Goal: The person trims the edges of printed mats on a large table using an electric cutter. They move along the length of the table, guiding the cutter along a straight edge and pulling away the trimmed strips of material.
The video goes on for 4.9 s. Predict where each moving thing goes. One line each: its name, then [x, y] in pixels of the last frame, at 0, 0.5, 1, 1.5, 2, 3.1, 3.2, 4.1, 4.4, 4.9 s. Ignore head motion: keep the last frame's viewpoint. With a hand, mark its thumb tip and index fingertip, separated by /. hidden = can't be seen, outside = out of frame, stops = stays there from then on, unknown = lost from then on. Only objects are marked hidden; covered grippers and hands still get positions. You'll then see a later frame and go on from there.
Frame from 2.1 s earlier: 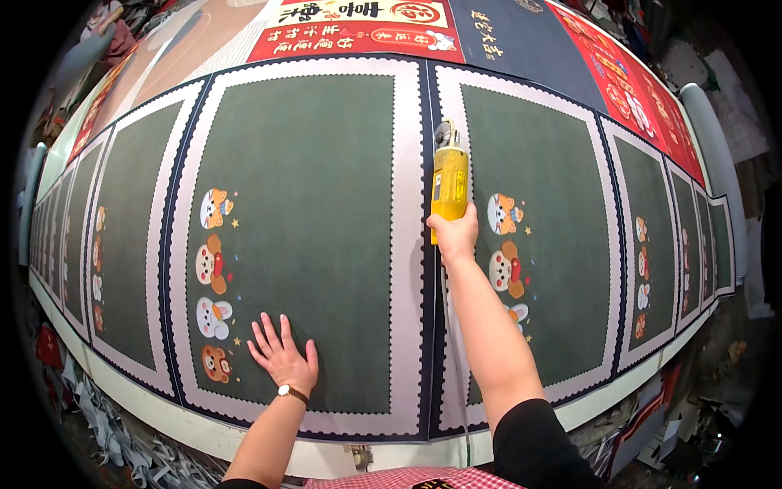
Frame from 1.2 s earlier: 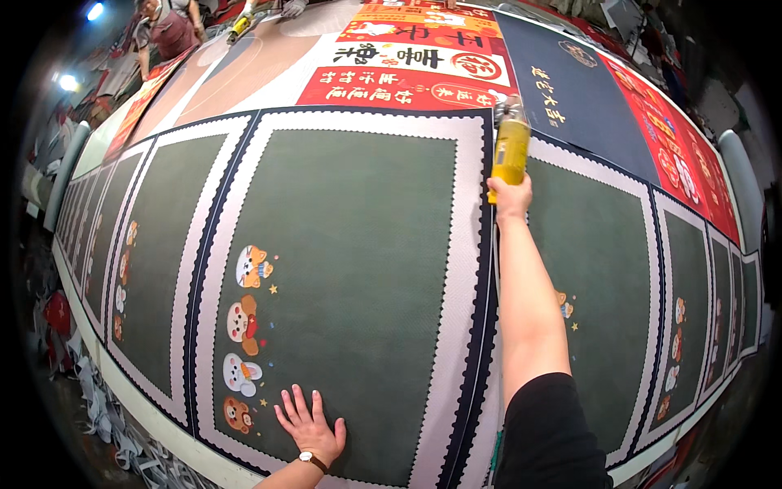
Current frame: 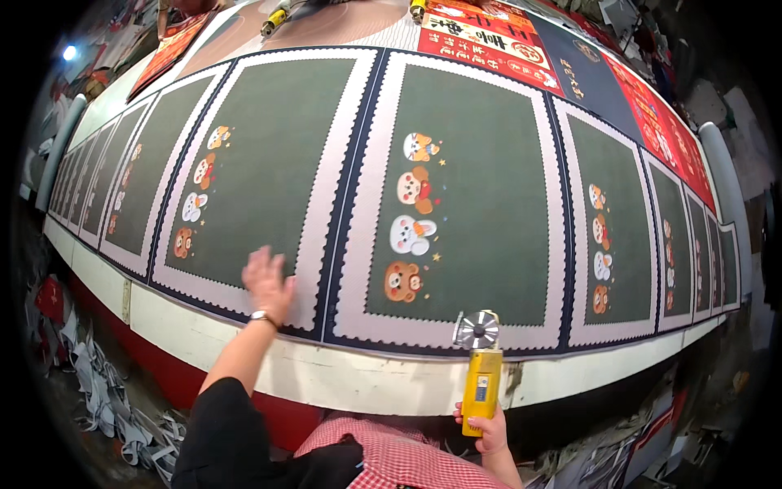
yellow electric rotary cutter: [481, 377] [368, 418] [340, 410] [336, 391] [339, 351] [358, 228] [360, 221] [377, 117] [383, 94] [388, 70]
left hand: [313, 283]/[304, 261] [260, 293]/[247, 272] [265, 296]/[253, 276] [267, 300]/[254, 279] [266, 302]/[252, 281] [252, 246]/[238, 223] [252, 247]/[238, 224] [250, 261]/[235, 233] [250, 265]/[234, 236] [248, 273]/[233, 242]
right hand: [470, 419]/[473, 394] [352, 455]/[371, 433] [320, 443]/[347, 427] [315, 423]/[344, 410] [314, 386]/[345, 372] [335, 262]/[361, 250] [337, 254]/[363, 243] [358, 143]/[379, 137] [367, 118]/[385, 112] [374, 90]/[391, 85]

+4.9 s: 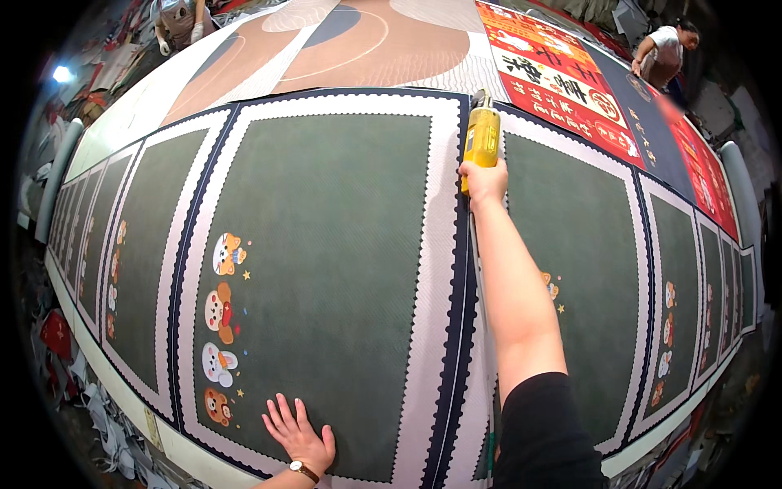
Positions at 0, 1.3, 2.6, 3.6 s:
yellow electric rotary cutter: [481, 138] outside [211, 478] [206, 460]
left hand: [322, 433]/[296, 402] [229, 396]/[224, 375] [171, 387]/[155, 365] [173, 392]/[156, 369]
right hand: [464, 169]/[483, 160] outside outside [195, 475]/[214, 475]

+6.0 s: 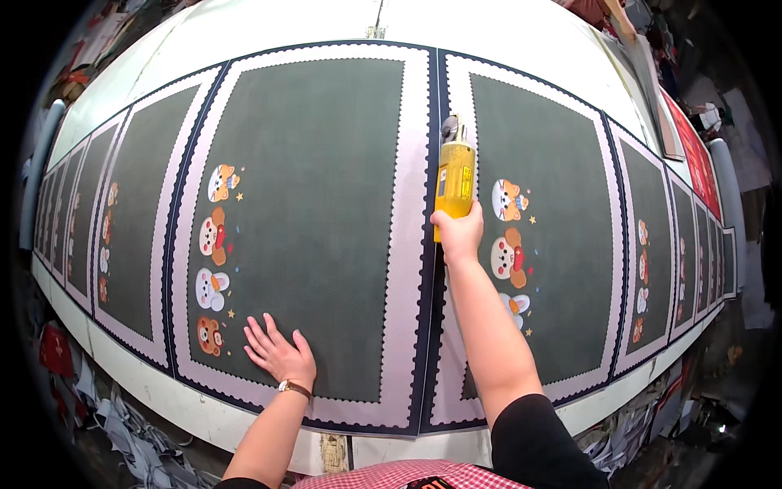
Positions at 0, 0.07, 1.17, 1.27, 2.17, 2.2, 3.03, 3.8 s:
yellow electric rotary cutter: [455, 175] [454, 169] [461, 66] [470, 65] [376, 450] [369, 455] [237, 460] [208, 431]
left hand: [293, 332]/[263, 313] [292, 333]/[262, 314] [299, 347]/[268, 323] [300, 347]/[268, 324] [301, 345]/[289, 321] [279, 344]/[269, 323] [165, 353]/[146, 337] [167, 356]/[163, 341]
right hand: [435, 218]/[456, 202] [435, 209]/[456, 194] [446, 83]/[455, 80] [453, 85]/[459, 79] outside/[366, 462] outside/[358, 465] [232, 484]/[243, 468] [199, 454]/[216, 445]

